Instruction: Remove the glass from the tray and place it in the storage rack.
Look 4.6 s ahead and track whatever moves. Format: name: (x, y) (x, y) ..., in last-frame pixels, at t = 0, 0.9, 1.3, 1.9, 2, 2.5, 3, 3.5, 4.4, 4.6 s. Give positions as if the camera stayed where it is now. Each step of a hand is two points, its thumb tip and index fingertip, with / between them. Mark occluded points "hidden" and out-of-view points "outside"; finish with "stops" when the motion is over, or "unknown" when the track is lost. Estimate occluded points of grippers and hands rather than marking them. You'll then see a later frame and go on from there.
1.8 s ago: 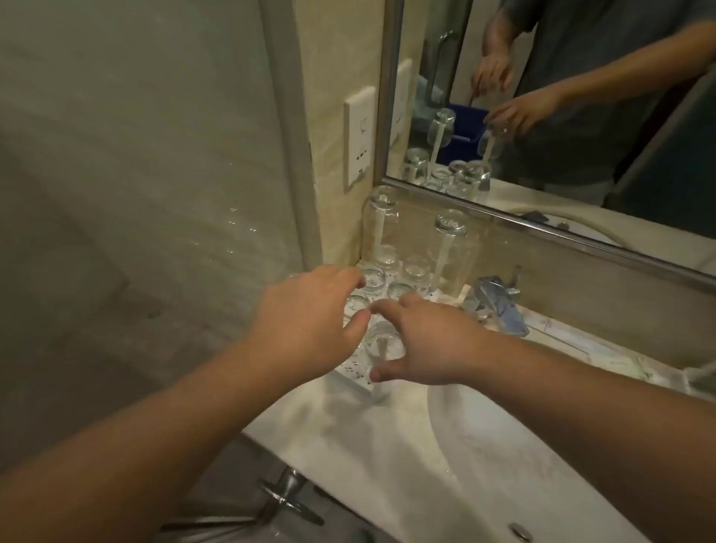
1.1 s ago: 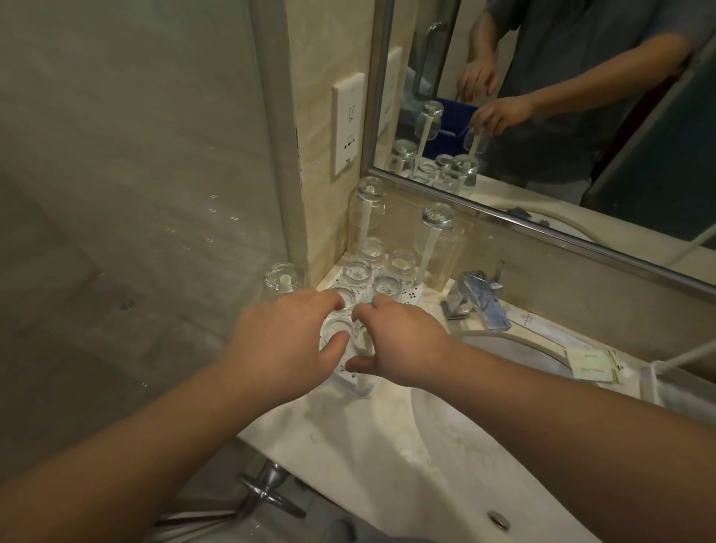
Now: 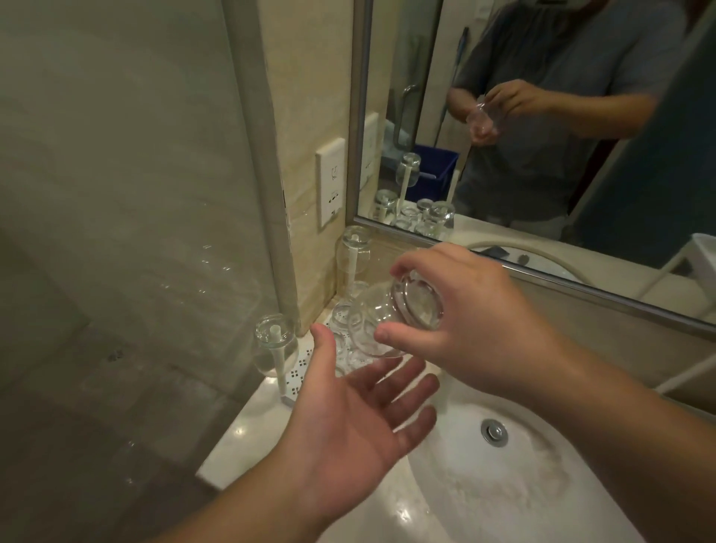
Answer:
clear drinking glass: (392, 313) (425, 299) (421, 295) (581, 342) (630, 360) outside outside outside outside outside
left hand: (322, 316)/(411, 353) (447, 299)/(406, 256) (449, 330)/(410, 255) (611, 378)/(589, 291) (662, 395)/(633, 306) outside outside outside outside outside
right hand: (375, 335)/(384, 274) (405, 353)/(441, 248) (395, 358)/(442, 242) (550, 386)/(590, 297) (598, 399)/(639, 316) outside outside outside outside outside

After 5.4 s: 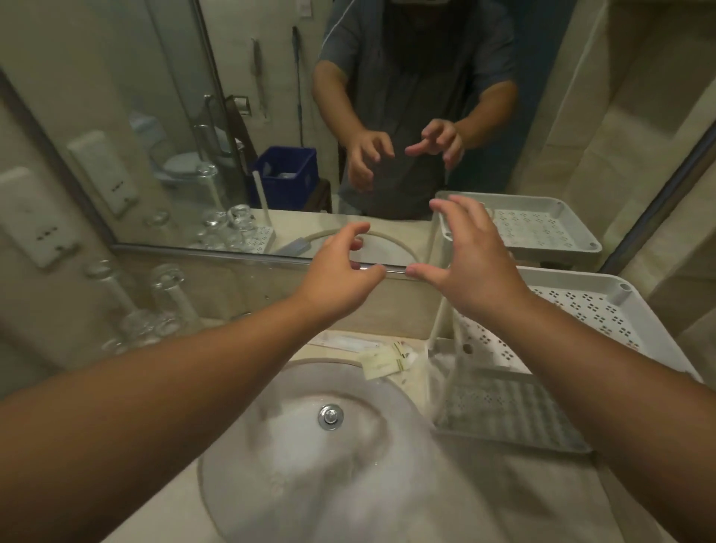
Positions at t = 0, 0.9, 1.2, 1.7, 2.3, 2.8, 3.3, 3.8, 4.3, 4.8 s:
left hand: (383, 262)/(368, 218) outside outside outside outside outside outside outside outside outside
right hand: (404, 264)/(430, 199) outside outside outside outside outside outside outside outside outside

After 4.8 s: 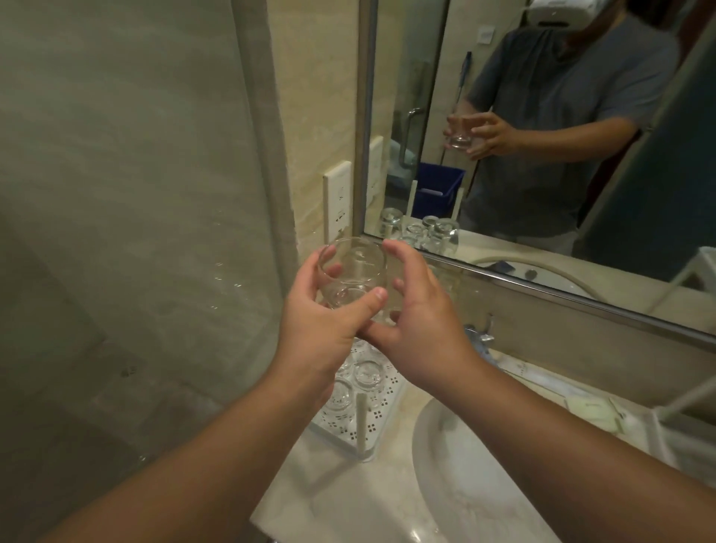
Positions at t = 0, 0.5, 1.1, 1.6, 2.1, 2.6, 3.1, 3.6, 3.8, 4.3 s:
clear drinking glass: (355, 277) (558, 299) outside outside outside outside outside outside outside outside
left hand: (384, 295)/(343, 243) (600, 328)/(543, 259) outside outside outside outside outside outside outside outside
right hand: (342, 323)/(379, 239) (529, 346)/(587, 259) outside outside outside outside outside outside outside outside

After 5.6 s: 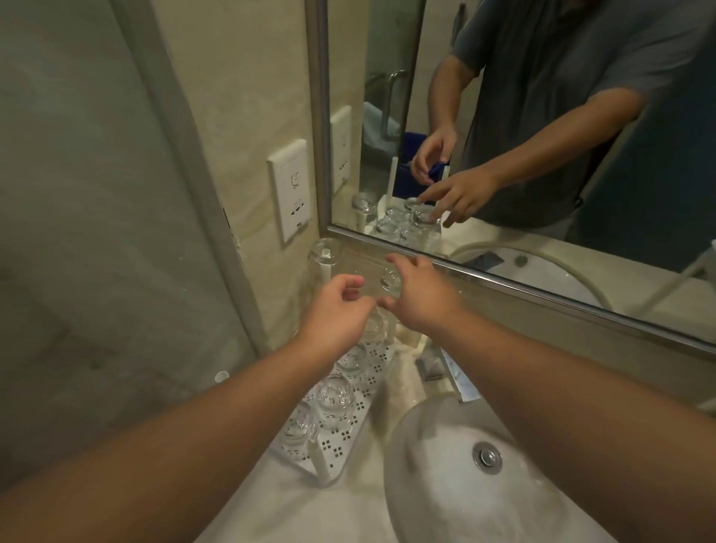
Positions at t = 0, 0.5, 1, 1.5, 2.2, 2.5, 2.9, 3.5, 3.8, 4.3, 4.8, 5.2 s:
clear drinking glass: (393, 287) (392, 282) (396, 256) (382, 252) (384, 242) (393, 249) (434, 273) (712, 353) outside outside outside outside
left hand: (372, 296)/(366, 277) (368, 293)/(363, 279) (371, 298)/(373, 298) (349, 253)/(433, 291) (382, 218)/(387, 228) (420, 263)/(373, 212) (468, 287)/(420, 222) outside/(706, 293) outside outside outside outside
right hand: (375, 296)/(390, 253) (369, 286)/(389, 265) (372, 254)/(393, 229) (353, 255)/(374, 209) (364, 278)/(393, 210) (371, 298)/(411, 235) (409, 317)/(448, 257) (652, 388)/outside outside outside outside outside

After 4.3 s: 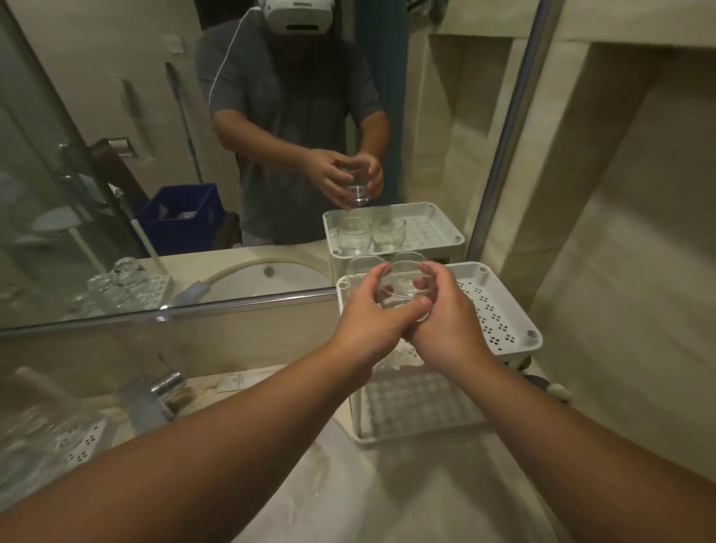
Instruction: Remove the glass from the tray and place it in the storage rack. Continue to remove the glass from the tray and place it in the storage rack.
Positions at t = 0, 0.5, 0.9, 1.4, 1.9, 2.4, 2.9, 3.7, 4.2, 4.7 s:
clear drinking glass: (405, 289) (456, 279) (449, 278) (446, 275) (445, 271) (448, 271) (454, 268) stops
left hand: (428, 299)/(391, 258) (448, 292)/(412, 281) (427, 298)/(400, 287) (431, 301)/(396, 285) (439, 311)/(400, 280) (423, 308)/(394, 283) (366, 288)/(348, 259) outside outside outside
right hand: (387, 317)/(418, 261) (439, 290)/(474, 259) (435, 286)/(469, 257) (432, 284)/(466, 255) (432, 280)/(466, 258) (430, 282)/(480, 248) (361, 281)/(393, 225) outside outside outside

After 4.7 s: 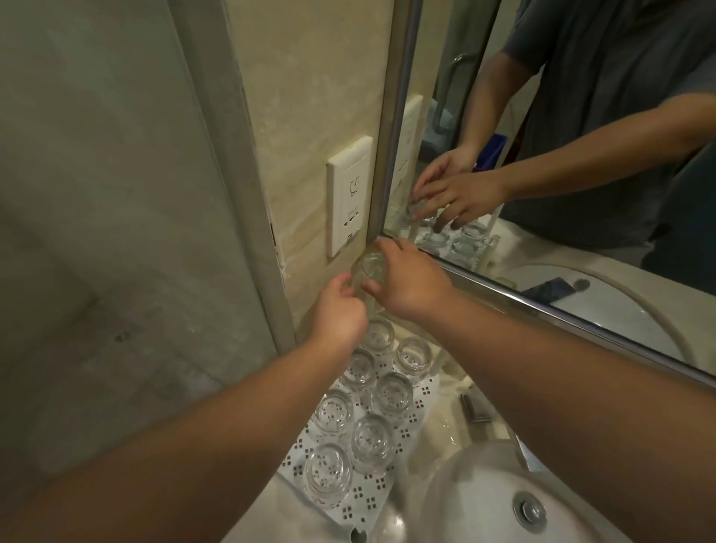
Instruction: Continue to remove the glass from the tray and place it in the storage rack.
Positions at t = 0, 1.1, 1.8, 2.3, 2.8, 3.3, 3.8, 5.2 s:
clear drinking glass: (369, 279) (375, 267) (373, 321) (367, 312) (384, 307) (530, 384) outside outside
left hand: (355, 307)/(347, 271) (375, 300)/(363, 300) (345, 301)/(425, 352) (400, 291)/(405, 309) (430, 351)/(373, 277) (606, 467)/(553, 362) outside outside
right hand: (362, 279)/(376, 239) (362, 260)/(382, 239) (353, 337)/(370, 287) (362, 372)/(392, 318) (443, 366)/(453, 325) (533, 440)/(595, 344) outside outside

